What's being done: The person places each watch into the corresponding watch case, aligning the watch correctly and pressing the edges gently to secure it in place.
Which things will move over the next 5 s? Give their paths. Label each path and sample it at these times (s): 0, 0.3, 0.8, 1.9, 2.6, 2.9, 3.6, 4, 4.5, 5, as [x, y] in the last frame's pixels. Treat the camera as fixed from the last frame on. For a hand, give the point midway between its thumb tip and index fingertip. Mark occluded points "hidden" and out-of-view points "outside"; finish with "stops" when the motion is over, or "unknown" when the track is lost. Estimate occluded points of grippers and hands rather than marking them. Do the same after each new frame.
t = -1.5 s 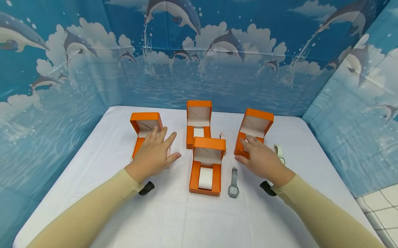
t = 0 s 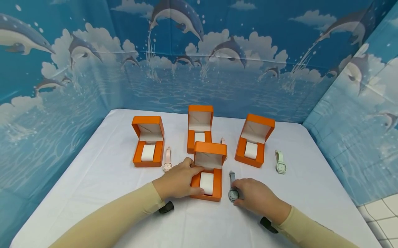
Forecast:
gray-blue wristwatch: [233, 194] [233, 194] [233, 192] [231, 192] [232, 186] [232, 183] [236, 170] [233, 157] [228, 153] [226, 153]
white watch cushion: [206, 183] [206, 183] [207, 184] [208, 183] [208, 180] [209, 178] [212, 163] [215, 153] [214, 148] [213, 148]
left hand: [210, 180] [211, 181] [212, 181] [213, 181] [213, 179] [213, 177] [216, 162] [218, 150] stops
right hand: [240, 198] [240, 197] [239, 195] [236, 194] [238, 190] [238, 186] [241, 172] [238, 159] [233, 154] [231, 155]

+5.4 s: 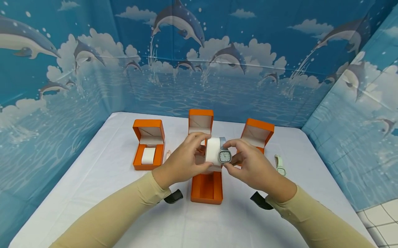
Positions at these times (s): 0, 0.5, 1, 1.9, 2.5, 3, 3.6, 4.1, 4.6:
right hand: [230, 158] [229, 157] [227, 154] [229, 151] stops

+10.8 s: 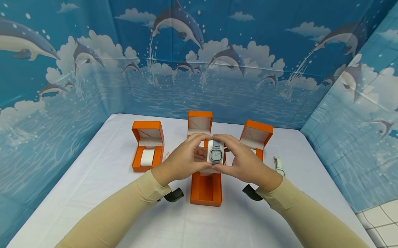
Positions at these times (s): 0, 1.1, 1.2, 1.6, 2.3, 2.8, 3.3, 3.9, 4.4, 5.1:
gray-blue wristwatch: [216, 156] [215, 158] [215, 158] [214, 162] [211, 170] [210, 175] [209, 181] [209, 183] stops
white watch cushion: [215, 152] [215, 155] [215, 156] [213, 161] [210, 169] [209, 175] [208, 181] [207, 184] stops
left hand: [219, 151] [218, 154] [218, 154] [217, 158] [215, 168] [213, 173] [212, 181] [211, 183] stops
right hand: [218, 151] [220, 154] [220, 155] [218, 160] [219, 171] [218, 176] [217, 183] [215, 185] stops

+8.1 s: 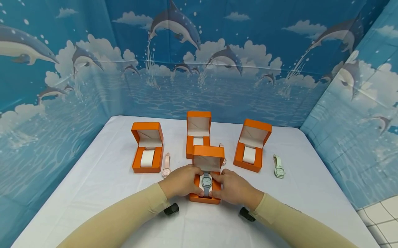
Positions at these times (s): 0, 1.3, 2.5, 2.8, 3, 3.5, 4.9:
left hand: [210, 185] [210, 184] [201, 142] [204, 145] [204, 147] [204, 147] [205, 154]
right hand: [216, 185] [216, 185] [228, 143] [224, 144] [223, 145] [223, 147] [223, 154]

